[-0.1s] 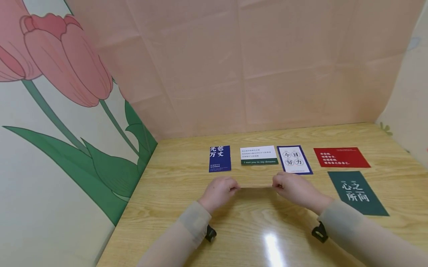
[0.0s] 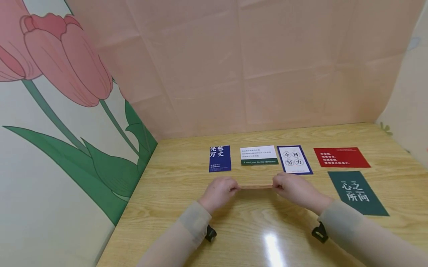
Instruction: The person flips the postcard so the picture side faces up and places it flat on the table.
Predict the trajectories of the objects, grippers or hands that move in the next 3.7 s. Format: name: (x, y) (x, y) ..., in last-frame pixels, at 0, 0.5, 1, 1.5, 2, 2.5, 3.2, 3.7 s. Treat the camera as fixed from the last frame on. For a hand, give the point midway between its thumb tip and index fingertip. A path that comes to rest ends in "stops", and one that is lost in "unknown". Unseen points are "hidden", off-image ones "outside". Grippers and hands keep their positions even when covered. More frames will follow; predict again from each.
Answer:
left hand: (247, 191) (249, 194) (249, 199) (250, 205) (250, 208) (250, 209) (257, 215) unknown
right hand: (282, 191) (282, 196) (282, 201) (282, 206) (283, 208) (282, 208) (276, 208) unknown

